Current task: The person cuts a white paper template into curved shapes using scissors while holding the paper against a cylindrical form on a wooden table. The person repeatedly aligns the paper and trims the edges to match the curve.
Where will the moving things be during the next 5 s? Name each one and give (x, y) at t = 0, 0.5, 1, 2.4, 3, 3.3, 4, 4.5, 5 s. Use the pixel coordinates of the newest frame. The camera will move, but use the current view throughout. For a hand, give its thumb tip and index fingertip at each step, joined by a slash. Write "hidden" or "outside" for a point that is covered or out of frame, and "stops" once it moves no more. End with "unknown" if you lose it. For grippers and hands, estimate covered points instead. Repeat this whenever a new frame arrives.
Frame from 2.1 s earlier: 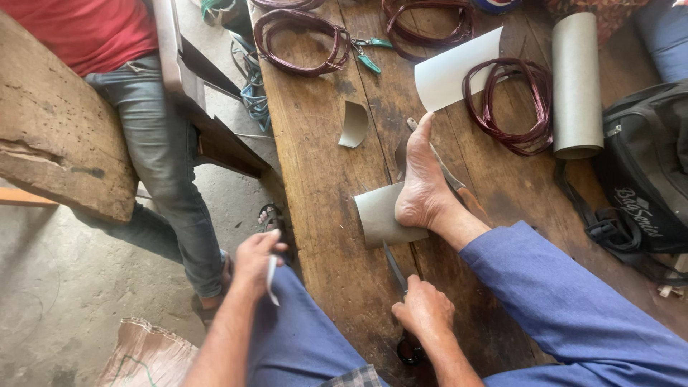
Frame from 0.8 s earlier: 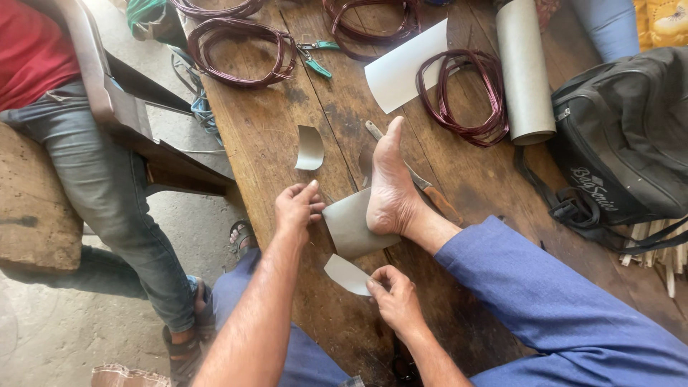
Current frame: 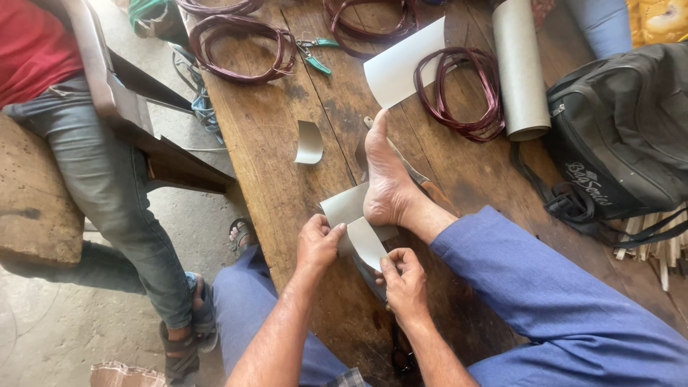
white curved paper template: (367, 244) (367, 244) (352, 244) (370, 246) (339, 230) stops
left hand: (343, 225)/(334, 227) (336, 228)/(329, 230) (328, 232)/(323, 234) (319, 229)/(323, 234) (333, 224)/(330, 225) (331, 226)/(330, 226) (328, 226)/(331, 228) (324, 225)/(329, 226) (320, 219)/(328, 229)
right hand: (382, 259)/(384, 261) (382, 261)/(385, 263) (375, 260)/(378, 257) (377, 257)/(381, 254) (345, 243)/(356, 246) (344, 243)/(355, 247) (347, 250)/(352, 253) stops

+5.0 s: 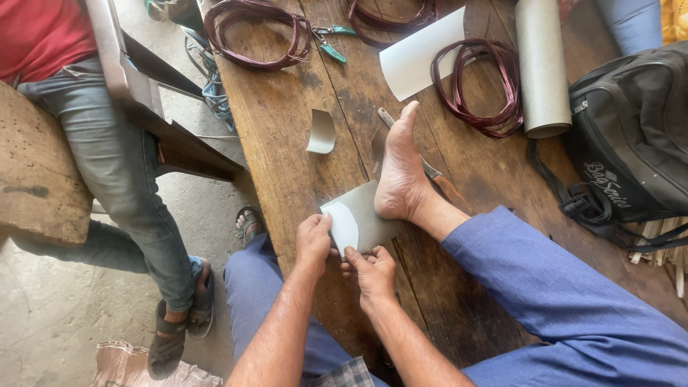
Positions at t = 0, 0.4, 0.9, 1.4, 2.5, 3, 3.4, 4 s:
small curved grey paper cutout: (321, 132) (321, 132) (321, 132) (321, 132) (359, 94) hidden hidden hidden
right hand: (348, 248)/(359, 249) (349, 247)/(359, 251) (349, 248)/(360, 252) (350, 247)/(357, 252) (371, 88)/(361, 85) (373, 134)/(370, 136) (363, 143)/(357, 132) (401, 342)/(407, 316)

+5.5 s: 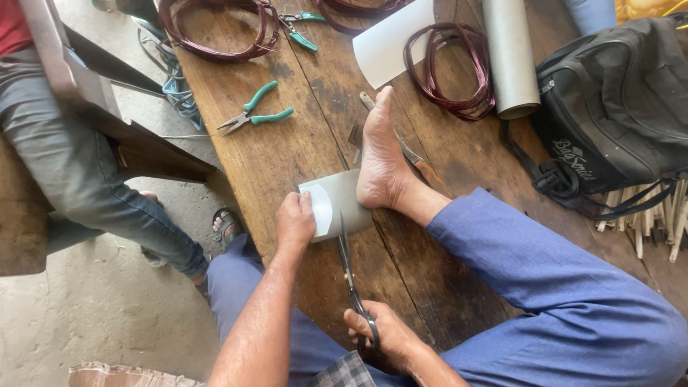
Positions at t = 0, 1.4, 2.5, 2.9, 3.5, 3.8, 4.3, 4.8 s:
large black-handled scissors: (350, 279) (346, 268) (346, 264) (344, 254) (340, 241) (335, 229) (334, 225) (320, 259)
white curved paper template: (318, 211) (320, 210) (317, 208) (318, 207) (317, 204) (316, 203) (311, 200) (295, 228)
curled grey paper sheet: (339, 204) (341, 202) (337, 201) (337, 200) (337, 196) (336, 195) (333, 192) (325, 186)
left hand: (305, 194)/(304, 205) (308, 192)/(305, 202) (306, 190)/(302, 200) (306, 190)/(301, 200) (304, 186)/(302, 196) (303, 185)/(302, 194) (295, 184)/(299, 196) (281, 209)/(285, 221)
right hand: (349, 313)/(351, 327) (335, 301)/(347, 314) (338, 303)/(355, 313) (340, 286)/(351, 300) (337, 271)/(347, 285) (332, 256)/(342, 268) (332, 253)/(340, 266) (320, 304)/(335, 306)

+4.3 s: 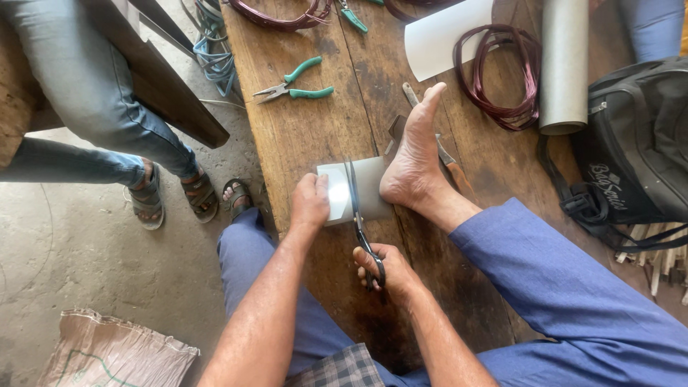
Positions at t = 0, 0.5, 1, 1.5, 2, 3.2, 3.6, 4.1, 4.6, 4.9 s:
large black-handled scissors: (359, 223) (346, 255) (340, 255) (343, 260) (353, 253) (342, 265) (343, 264) (378, 256) (377, 259) (382, 265)
white curved paper template: (335, 193) (321, 220) (314, 243) (311, 246) (303, 231) (309, 203) (308, 202) (313, 212) (319, 237) (353, 168)
small curved grey paper cutout: hidden (325, 224) (311, 250) (307, 254) (300, 241) (301, 205) (301, 204) (311, 211) (328, 206) (370, 151)
left hand: (322, 175)/(323, 188) (310, 198)/(311, 211) (303, 221)/(306, 233) (302, 224)/(303, 235) (289, 211)/(296, 225) (289, 189)/(299, 205) (289, 189)/(298, 203) (298, 194)/(306, 207) (316, 212)/(321, 206) (350, 151)/(350, 136)
right hand: (356, 250)/(359, 265) (345, 300)/(353, 304) (337, 311)/(355, 308) (342, 318)/(360, 317) (345, 317)/(353, 305) (327, 329)/(347, 320) (330, 327)/(347, 325) (373, 306)/(400, 294) (390, 310)/(397, 284) (384, 317)/(392, 286)

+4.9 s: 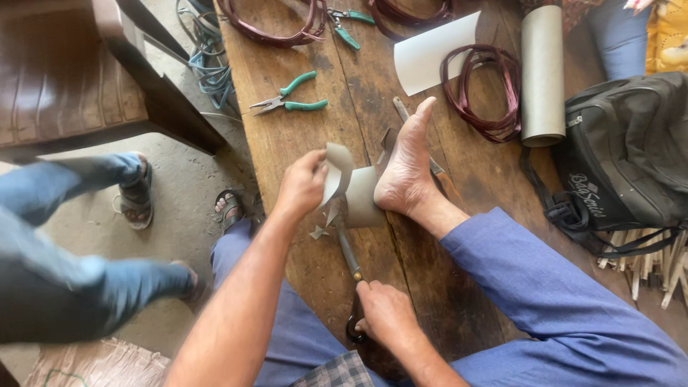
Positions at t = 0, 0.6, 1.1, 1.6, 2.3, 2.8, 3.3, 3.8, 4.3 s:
large black-handled scissors: (358, 276) (352, 280) (349, 281) stops
white curved paper template: (329, 183) (348, 171) (362, 162) (345, 223) (316, 258) (333, 259) (337, 268) (335, 264) (332, 260)
curled grey paper sheet: (363, 198) (363, 198) (363, 198) (354, 204) (334, 245) (344, 244) stops
small curved grey paper cutout: (340, 168) (385, 142) (373, 148) (360, 154) stops
left hand: (326, 167)/(325, 153) (369, 146)/(380, 131) (353, 140)/(345, 122) (347, 202)/(335, 199) (303, 229)/(318, 239) (311, 229)/(326, 236) (321, 252)/(328, 217) (319, 246)/(324, 214) (313, 232)/(319, 217)
right hand: (360, 328)/(368, 297) (355, 329)/(357, 292) (353, 330)/(355, 293) (349, 332)/(356, 299) (341, 262)/(336, 255) (342, 269)/(338, 259) (356, 269)/(342, 254) (352, 268)/(342, 258) (346, 266)/(340, 260)

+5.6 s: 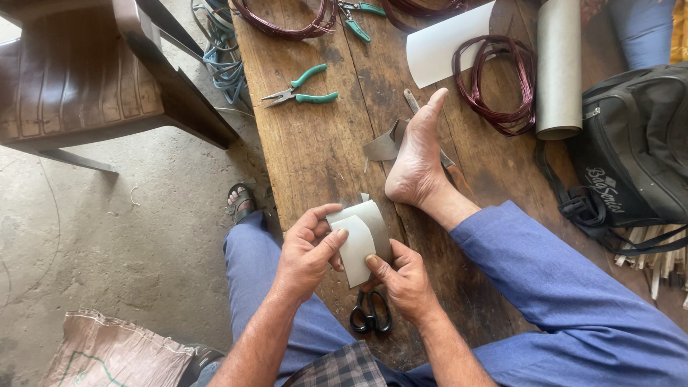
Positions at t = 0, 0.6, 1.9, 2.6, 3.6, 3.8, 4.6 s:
large black-handled scissors: (368, 278) (368, 278) (368, 278) (359, 247) (354, 288) (358, 282) (344, 276)
white curved paper template: (354, 249) (358, 253) (334, 233) (302, 209) (299, 208) (298, 207) (310, 212)
curled grey paper sheet: (364, 235) (368, 234) (344, 227) (313, 203) (310, 202) (307, 201) (321, 207)
left hand: (343, 231)/(341, 209) (337, 227)/(344, 210) (321, 211)/(325, 218) (286, 189)/(294, 193) (282, 186)/(289, 190) (282, 184)/(288, 190) (295, 189)/(303, 198)
right hand: (369, 257)/(362, 252) (370, 257)/(361, 251) (353, 269)/(366, 254) (358, 302)/(369, 267) (356, 328)/(358, 337) (373, 333)/(359, 329) (348, 339)/(353, 330)

